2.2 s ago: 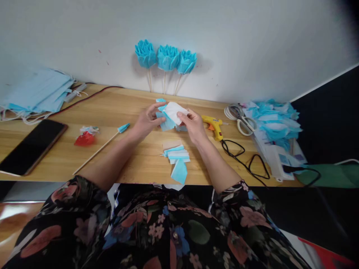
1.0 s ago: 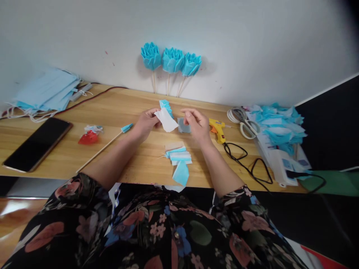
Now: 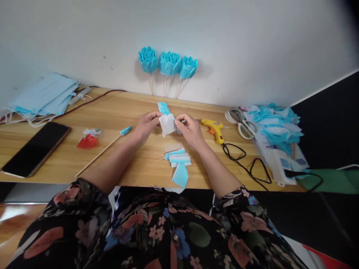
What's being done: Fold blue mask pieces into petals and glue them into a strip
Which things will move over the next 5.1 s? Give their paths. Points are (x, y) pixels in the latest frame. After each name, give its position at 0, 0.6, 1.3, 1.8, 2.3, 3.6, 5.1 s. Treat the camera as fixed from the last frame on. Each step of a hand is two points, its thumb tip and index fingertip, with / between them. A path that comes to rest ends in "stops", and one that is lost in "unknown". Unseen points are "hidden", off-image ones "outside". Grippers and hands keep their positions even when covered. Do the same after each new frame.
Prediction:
blue and white mask square: (167, 124) (171, 119) (175, 125) (175, 126) (175, 122) (173, 126) (173, 119)
left hand: (166, 118)/(164, 120) (170, 118)/(167, 123) (172, 120)/(167, 126) (172, 119)/(166, 125) (167, 117)/(164, 119) (172, 126)/(169, 109) (166, 116)/(162, 116)
right hand: (175, 121)/(176, 124) (180, 115)/(175, 113) (180, 116)/(180, 122) (179, 118)/(179, 122) (185, 114)/(183, 119) (177, 118)/(176, 123) (180, 116)/(178, 118)

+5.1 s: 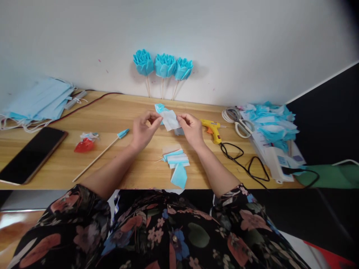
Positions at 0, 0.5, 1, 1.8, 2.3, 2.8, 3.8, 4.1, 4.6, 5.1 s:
blue and white mask square: (170, 120) (167, 120) (167, 121) (169, 125) (168, 124) (166, 121) (165, 120) (169, 123) (166, 124) (163, 124)
left hand: (163, 118)/(160, 118) (168, 122)/(168, 121) (165, 121)/(164, 124) (164, 119)/(162, 125) (162, 117)/(160, 123) (161, 113)/(158, 120) (162, 119)/(159, 112) (167, 121)/(165, 117) (163, 114)/(159, 122) (161, 115)/(159, 121)
right hand: (177, 117)/(175, 119) (171, 123)/(166, 121) (175, 118)/(174, 117) (172, 121)/(176, 128) (173, 118)/(176, 125) (167, 126)/(173, 129) (173, 118)/(174, 126) (173, 118)/(176, 124) (173, 119)/(176, 125) (182, 112)/(173, 114)

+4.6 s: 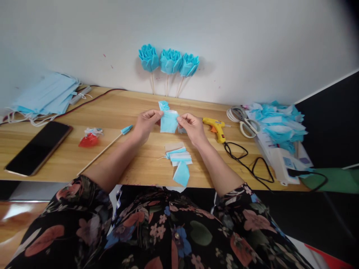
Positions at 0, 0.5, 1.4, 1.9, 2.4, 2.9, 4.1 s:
right hand: (176, 117)/(179, 123) (186, 110)/(176, 112) (182, 113)/(183, 121) (183, 112)/(178, 117) (173, 121)/(175, 109) (176, 117)/(175, 106) (177, 116)/(179, 124)

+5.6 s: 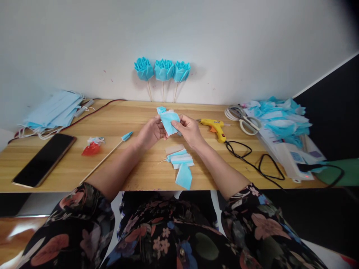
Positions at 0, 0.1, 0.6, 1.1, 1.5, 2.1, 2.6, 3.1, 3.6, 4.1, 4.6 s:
blue and white mask square: (170, 122) (174, 119) (173, 120) (171, 118) (171, 117) (170, 117) (170, 116) (169, 118) (170, 117) (171, 118) (176, 117)
left hand: (160, 109)/(168, 122) (153, 104)/(168, 118) (169, 122)/(165, 128) (167, 118)/(162, 127) (171, 124)/(165, 129) (171, 125)/(164, 128) (171, 125)/(164, 129) (169, 125)/(163, 129) (171, 126)/(163, 129) (171, 126)/(165, 130) (166, 117)/(170, 125)
right hand: (172, 120)/(175, 125) (173, 119)/(176, 123) (175, 117)/(179, 123) (172, 122)/(174, 120) (172, 122)/(174, 119) (178, 116)/(171, 116) (174, 123)/(173, 113) (184, 111)/(173, 123) (174, 120)/(176, 127) (180, 114)/(174, 124) (175, 118)/(176, 120)

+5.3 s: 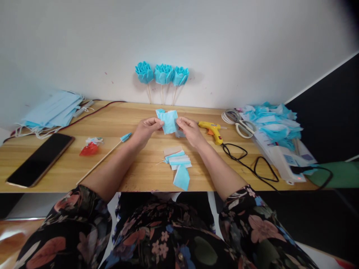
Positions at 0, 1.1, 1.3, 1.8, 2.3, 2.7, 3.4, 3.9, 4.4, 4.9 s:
blue and white mask square: (169, 122) (171, 127) (171, 127) (170, 126) (172, 126) (172, 126) (172, 126) (172, 123) (162, 128) (160, 140)
left hand: (167, 122)/(163, 128) (167, 121)/(163, 126) (167, 121)/(163, 125) (165, 120)/(162, 123) (167, 120)/(162, 124) (167, 120)/(162, 124) (166, 120)/(162, 125) (155, 113)/(156, 114) (146, 112)/(145, 108) (148, 113)/(147, 107)
right hand: (176, 119)/(176, 126) (174, 120)/(175, 122) (175, 120)/(176, 122) (174, 120)/(177, 123) (176, 119)/(178, 122) (176, 119)/(177, 121) (177, 118)/(176, 122) (178, 115)/(178, 119) (164, 117)/(170, 125) (179, 120)/(174, 119)

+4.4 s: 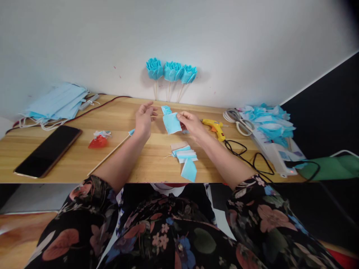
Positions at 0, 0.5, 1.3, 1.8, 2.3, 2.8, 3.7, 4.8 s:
blue and white mask square: (172, 123) (168, 135) stops
blue mask square: (185, 131) (185, 131) (185, 124) (175, 118) (181, 121) (182, 130) (183, 127) (187, 130)
left hand: (154, 107)/(153, 103) (157, 108)/(155, 103) (177, 119)/(179, 120) (174, 118)/(173, 114) (179, 122)/(177, 116) (180, 132)/(181, 114) (180, 129)/(176, 111) (169, 121)/(170, 104)
right hand: (173, 113)/(177, 120) (186, 117)/(181, 115) (190, 119)/(188, 120) (183, 123)/(178, 118) (184, 120)/(186, 124) (185, 121)/(181, 124) (191, 117)/(187, 123) (194, 117)/(190, 113)

